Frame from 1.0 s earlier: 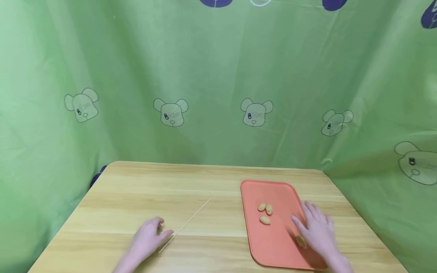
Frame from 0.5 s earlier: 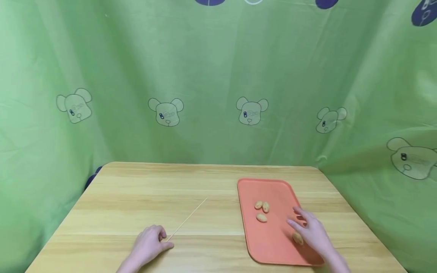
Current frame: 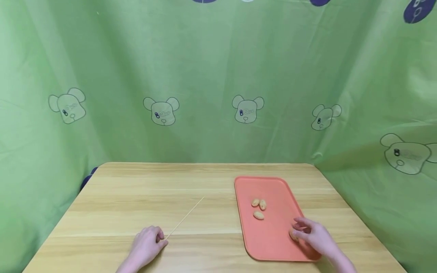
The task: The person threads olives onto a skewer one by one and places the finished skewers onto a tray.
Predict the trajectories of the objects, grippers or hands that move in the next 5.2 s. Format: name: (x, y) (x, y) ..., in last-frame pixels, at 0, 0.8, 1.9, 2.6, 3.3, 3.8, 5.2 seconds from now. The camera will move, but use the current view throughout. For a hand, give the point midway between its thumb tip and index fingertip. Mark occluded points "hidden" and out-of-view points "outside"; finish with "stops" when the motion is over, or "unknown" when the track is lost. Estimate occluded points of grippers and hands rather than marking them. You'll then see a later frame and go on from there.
wooden skewer: (179, 224) (185, 226) (184, 212) (193, 213) (203, 218) (202, 220) (205, 221)
green olive: (294, 235) (293, 234) (270, 214) (258, 210) (253, 214) (252, 216) (247, 218)
left hand: (177, 239) (176, 235) (174, 221) (180, 221) (184, 225) (184, 225) (188, 225)
right hand: (301, 223) (299, 229) (279, 212) (266, 209) (261, 214) (258, 215) (255, 217)

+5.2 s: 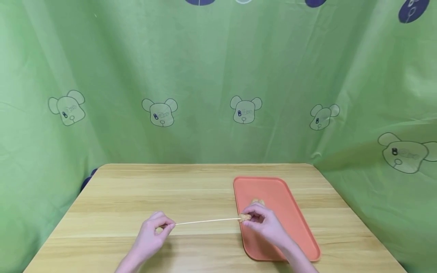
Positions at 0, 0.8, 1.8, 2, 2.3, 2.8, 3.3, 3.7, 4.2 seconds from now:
wooden skewer: (203, 221) (209, 221) (212, 216) (211, 218) (211, 219) (212, 219) (211, 219) (213, 220) (216, 219)
left hand: (186, 225) (192, 223) (194, 219) (194, 221) (194, 221) (194, 219) (194, 220) (197, 221) (200, 221)

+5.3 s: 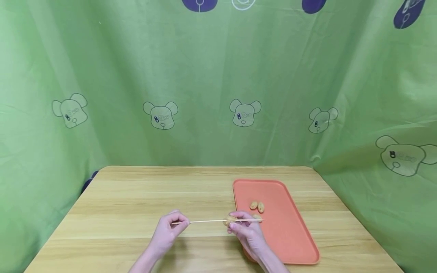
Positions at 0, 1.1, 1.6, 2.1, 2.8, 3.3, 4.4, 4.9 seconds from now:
wooden skewer: (217, 221) (221, 222) (222, 222) (225, 223) (226, 223) (226, 224) (217, 216) (214, 217)
green olive: (230, 221) (227, 222) (225, 223) (224, 223) (221, 224) (218, 224) (208, 219) (204, 220)
left hand: (201, 221) (205, 223) (206, 224) (208, 224) (210, 225) (210, 225) (202, 221) (199, 221)
right hand: (241, 219) (238, 221) (236, 222) (235, 222) (231, 223) (228, 223) (249, 215) (270, 207)

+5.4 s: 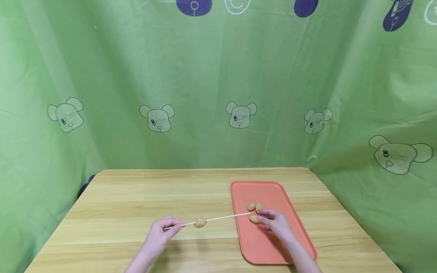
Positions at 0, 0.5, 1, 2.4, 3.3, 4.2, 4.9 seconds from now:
right hand: (267, 212) (264, 214) (263, 216) (260, 216) (257, 216) stops

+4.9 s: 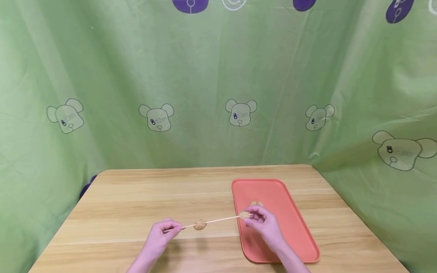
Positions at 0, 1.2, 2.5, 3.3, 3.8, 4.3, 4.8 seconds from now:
green olive: (245, 215) (241, 216) (233, 221) (226, 220) (224, 222) (222, 225) (221, 225)
right hand: (255, 214) (253, 215) (244, 220) (238, 219) (235, 222) (234, 224) (232, 225)

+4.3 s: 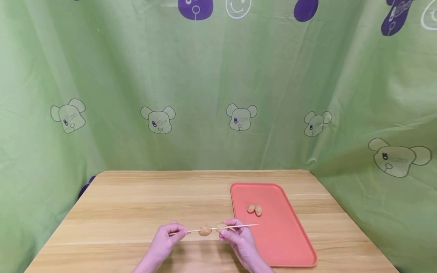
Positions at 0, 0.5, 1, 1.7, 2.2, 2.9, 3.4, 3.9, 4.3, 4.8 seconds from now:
wooden skewer: (214, 228) (214, 228) (215, 229) (211, 225) (205, 224) (203, 224) (202, 224) (198, 220) stops
green olive: (205, 231) (205, 230) (206, 231) (202, 228) (198, 226) (195, 226) (194, 227) (190, 223) stops
green olive: (222, 227) (220, 227) (221, 228) (217, 225) (212, 223) (209, 222) (209, 223) (205, 219) stops
left hand: (200, 231) (200, 230) (201, 231) (198, 229) (193, 228) (190, 228) (189, 229) (186, 226) stops
right hand: (233, 226) (231, 227) (231, 227) (234, 226) (257, 210) (274, 201) (270, 204) stops

